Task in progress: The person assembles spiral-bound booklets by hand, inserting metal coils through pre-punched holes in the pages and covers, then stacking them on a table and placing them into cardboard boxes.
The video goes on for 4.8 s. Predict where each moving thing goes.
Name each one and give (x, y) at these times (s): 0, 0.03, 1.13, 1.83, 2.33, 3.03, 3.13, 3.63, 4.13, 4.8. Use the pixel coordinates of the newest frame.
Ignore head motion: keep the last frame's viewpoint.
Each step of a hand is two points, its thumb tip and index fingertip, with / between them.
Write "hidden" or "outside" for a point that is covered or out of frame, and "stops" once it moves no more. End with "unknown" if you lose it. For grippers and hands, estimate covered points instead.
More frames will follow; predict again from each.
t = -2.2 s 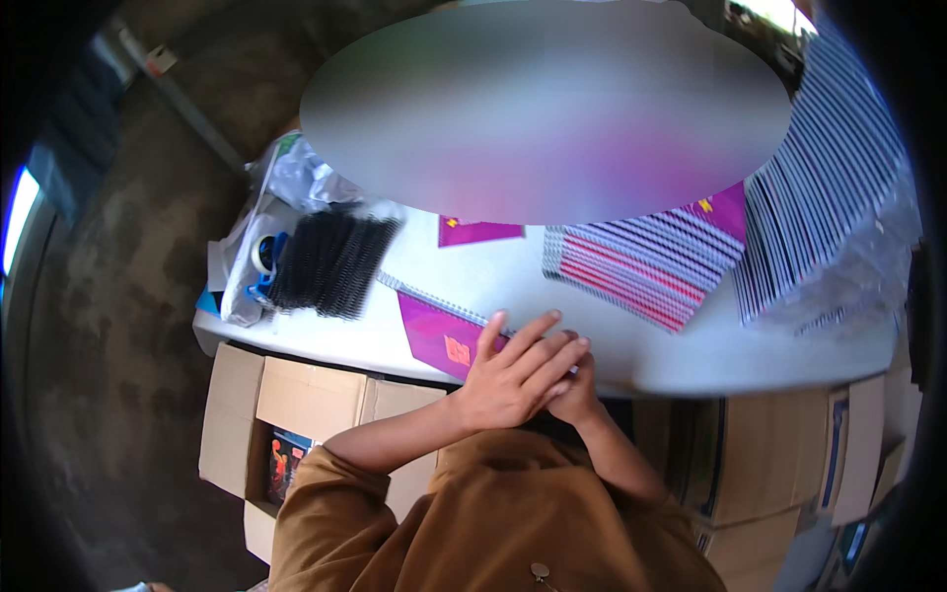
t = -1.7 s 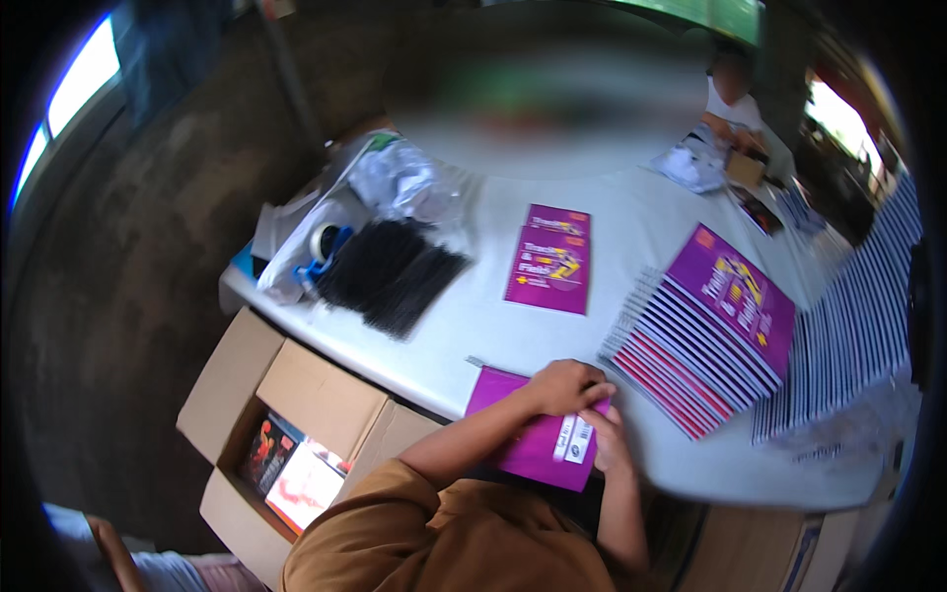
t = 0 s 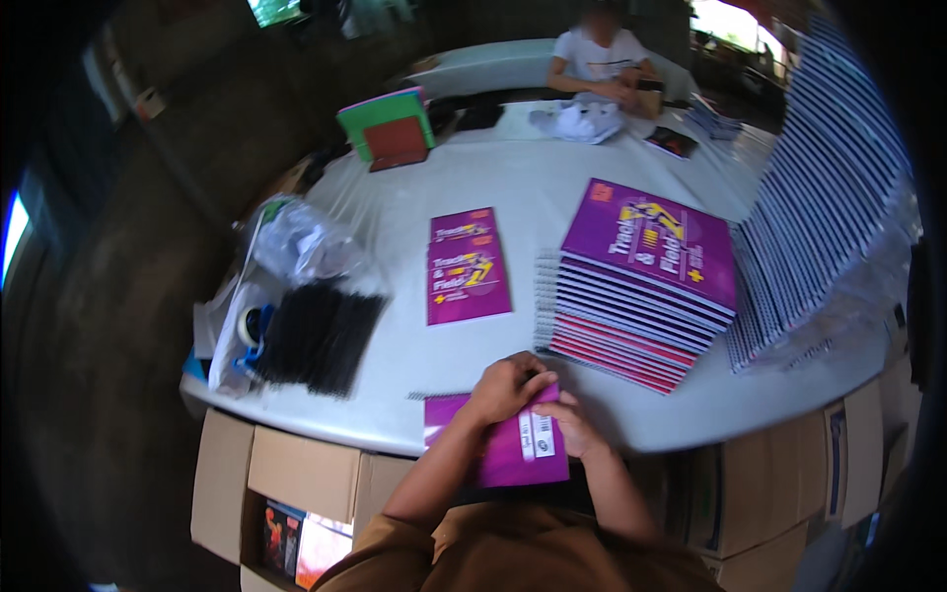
purple Track & Field booklet: (497, 440) (499, 438) (498, 438) (498, 450) (491, 454) (480, 456) (478, 460) (496, 394) (674, 143) (676, 237)
black spiral binding coil: (471, 394) (471, 392) (444, 391) (440, 404) (436, 410) (485, 387) (474, 395) (589, 299) (633, 251) (680, 196)
left hand: (549, 377)/(541, 375) (547, 378)/(538, 375) (532, 372)/(522, 374) (537, 388)/(530, 381) (531, 392)/(530, 385) (494, 406)/(477, 387) (462, 417)/(446, 401) (480, 462)/(483, 432) (633, 213)/(650, 164) (576, 208)/(559, 234)
right hand: (537, 407)/(530, 392) (535, 407)/(528, 392) (519, 411)/(509, 412) (522, 418)/(512, 420) (523, 423)/(513, 422) (542, 413)/(534, 401) (548, 413)/(539, 399) (621, 424)/(609, 379) (722, 283)/(738, 255) (731, 281)/(730, 261)

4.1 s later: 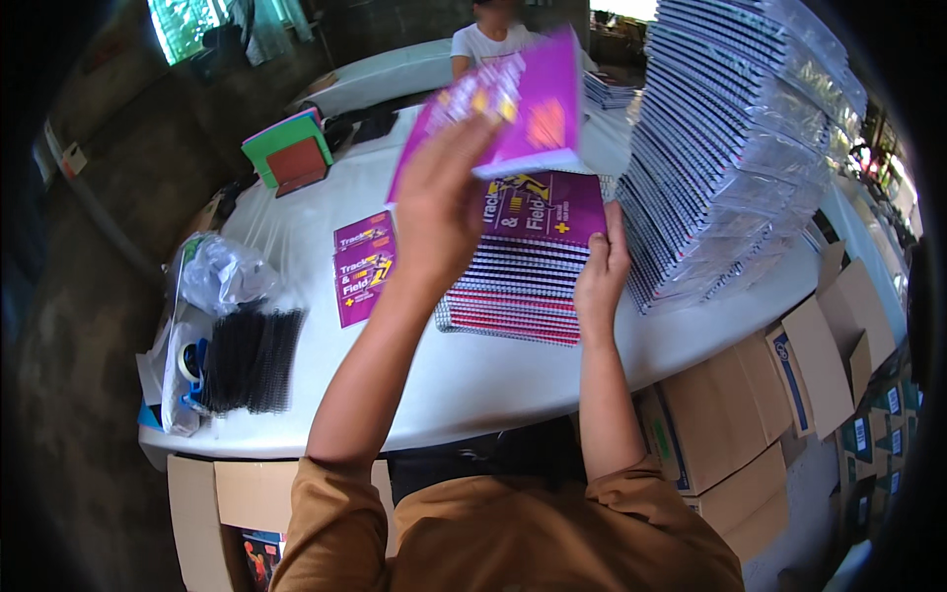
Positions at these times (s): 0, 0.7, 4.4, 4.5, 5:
purple Track & Field booklet: (496, 115) (532, 197) (503, 202) stops
black spiral binding coil: (510, 216) (541, 163) stops
left hand: (487, 184)/(493, 140) (451, 194)/(441, 220) (387, 292)/(348, 296) (371, 305)/(335, 312) (365, 300)/(344, 294)
right hand: (602, 232)/(616, 205) (607, 227)/(607, 211) (629, 441)/(566, 230) (362, 336)/(322, 195) (390, 328)/(368, 287)

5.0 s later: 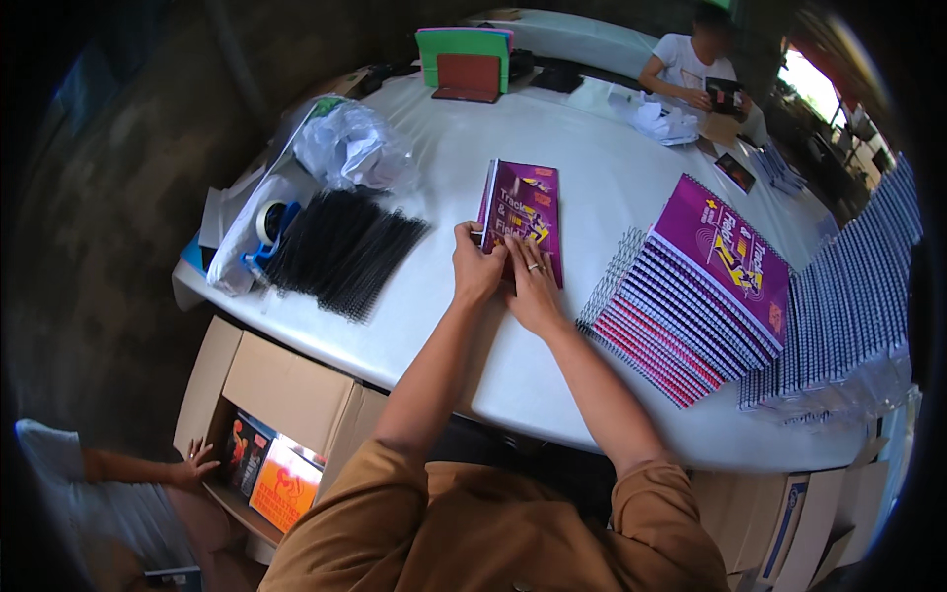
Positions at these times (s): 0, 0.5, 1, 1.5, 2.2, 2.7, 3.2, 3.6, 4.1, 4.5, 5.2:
purple Track & Field booklet: (511, 212) (496, 244) (503, 256) (511, 267) (538, 259) (529, 261) stops
left hand: (501, 246)/(479, 228) (445, 233)/(447, 218) (456, 245)/(458, 216) (467, 251)/(473, 228) (485, 246)/(492, 229) (481, 253)/(490, 231) stops
right hand: (511, 287)/(511, 236) (535, 265)/(531, 259) (523, 288)/(529, 269) (530, 291)/(534, 280) (777, 580)/(753, 584) (625, 225)/(657, 233) (734, 225)/(759, 255) (728, 232)/(758, 271) (755, 245)/(777, 278) (757, 240)/(777, 270) (732, 237)/(749, 212)

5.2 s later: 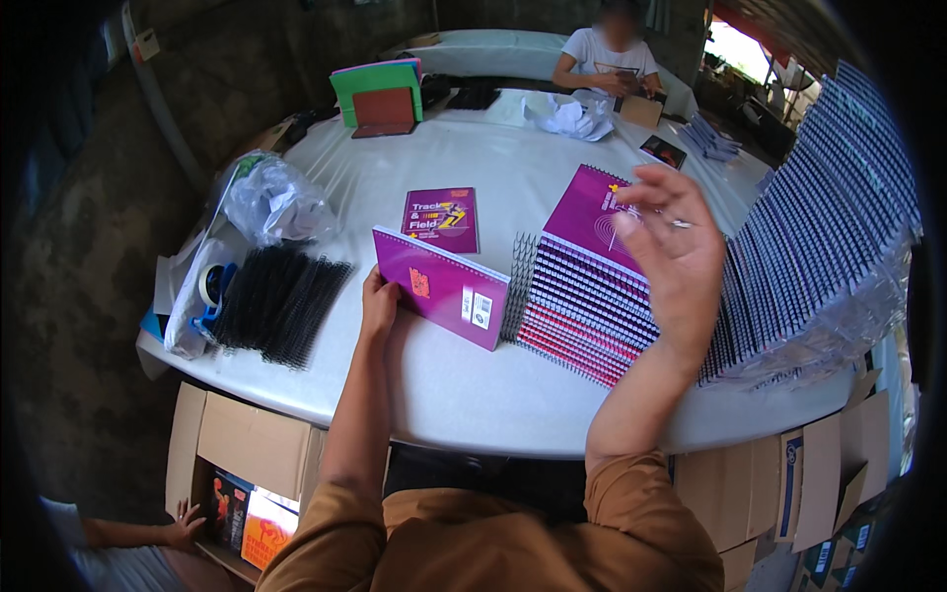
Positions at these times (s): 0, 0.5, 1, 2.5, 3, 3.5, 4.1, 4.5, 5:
purple Track & Field booklet: (440, 289) (428, 285) (406, 342) (431, 348) (426, 351) (415, 361) (419, 364) (413, 366) (408, 375)
black spiral binding coil: hidden hidden hidden (306, 324) (312, 337) (295, 376) (312, 342) (317, 348) (307, 356)
left hand: (398, 286)/(403, 266) (388, 291)/(395, 274) (364, 354)/(361, 328) (308, 315)/(327, 323) (324, 320)/(328, 342) (299, 313)/(303, 349) (326, 350)/(325, 335) (327, 352)/(315, 342) (325, 374)/(321, 346)
right hand: (615, 217)/(631, 185) (474, 289)/(456, 246) (442, 347)/(441, 334) (466, 340)/(453, 313) (463, 344)/(453, 321) (448, 356)/(431, 335) (449, 356)/(434, 335) (448, 357)/(432, 339) (445, 368)/(427, 351)

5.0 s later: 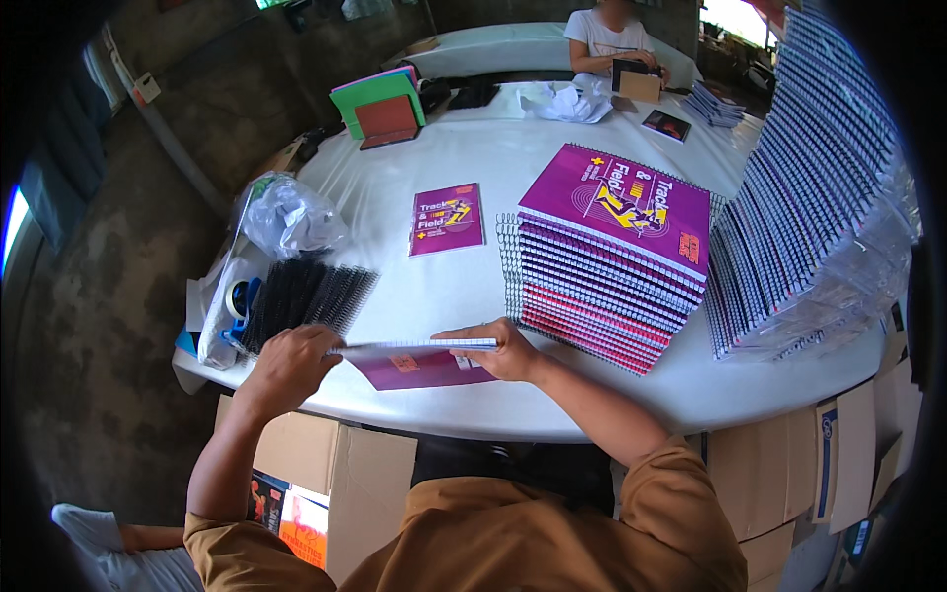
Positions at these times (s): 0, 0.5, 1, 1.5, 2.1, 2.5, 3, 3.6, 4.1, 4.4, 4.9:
purple Track & Field booklet: (419, 364) (418, 365) (408, 379) (400, 374) (411, 374) (413, 377) (412, 382) (407, 366) (397, 355) (393, 348) hidden
black spiral binding coil: (323, 352) (323, 356) (304, 363) (285, 369) (337, 355) (320, 352) (331, 366) (336, 347) (367, 329) (378, 331) hidden
left hand: (339, 367)/(334, 342) (336, 368)/(327, 342) (326, 342)/(244, 327) (416, 421)/(363, 373) (350, 364)/(346, 352) (400, 394)/(350, 336) (372, 392)/(315, 349) (430, 404)/(367, 335) (477, 427)/(430, 349) (473, 412)/(421, 333) (502, 413)/(455, 334)
right hand: (454, 356)/(435, 341) (453, 359)/(432, 345) (469, 383)/(429, 363) (458, 379)/(427, 352) (447, 373)/(427, 354) (462, 373)/(429, 350) (467, 387)/(431, 367) (454, 380)/(431, 350) (451, 373)/(435, 343) stops

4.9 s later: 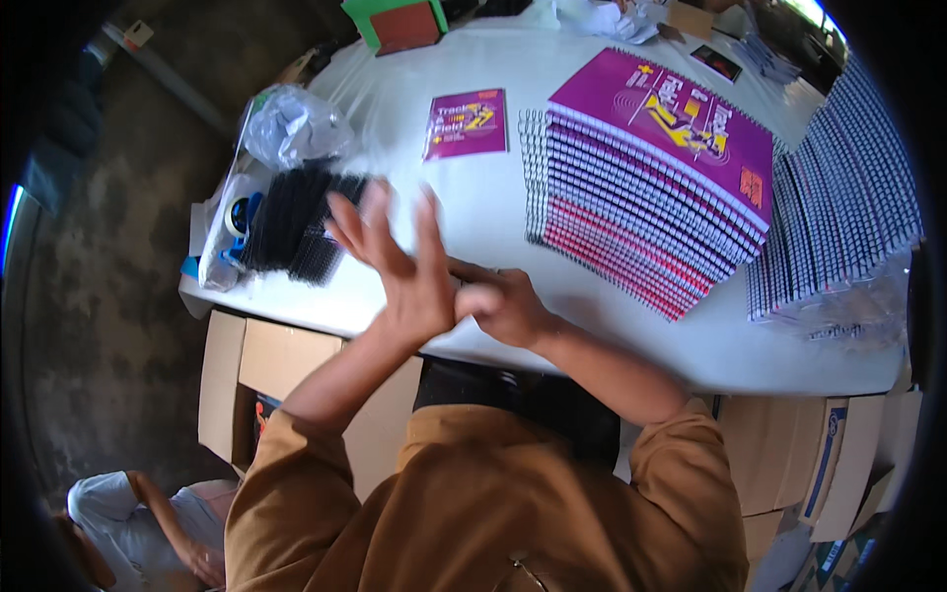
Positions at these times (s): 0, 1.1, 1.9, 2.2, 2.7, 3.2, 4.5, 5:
purple Track & Field booklet: hidden (698, 87) (676, 119) stops
purple Track & Field booklet: (466, 123) (466, 123) (466, 123) (459, 121) (446, 292) (485, 294) (520, 294) (518, 302)
black spiral binding coil: hidden (672, 136) (649, 147) stops
black spiral binding coil: hidden hidden hidden hidden hidden hidden (378, 241) (363, 254)
left hand: (512, 347)/(461, 250) (588, 101)/(595, 55) (458, 115)/(457, 94) (469, 155)/(455, 137) (432, 368)/(435, 321) (431, 293)/(435, 274) (419, 231)/(413, 243) (427, 236)/(413, 229)
right hand: (462, 298)/(440, 257) (754, 211)/(757, 176) (663, 318)/(714, 281) (531, 321)/(542, 282) (451, 391)/(440, 350) (539, 311)/(534, 301) (581, 305)/(582, 283) (581, 313)/(575, 285)

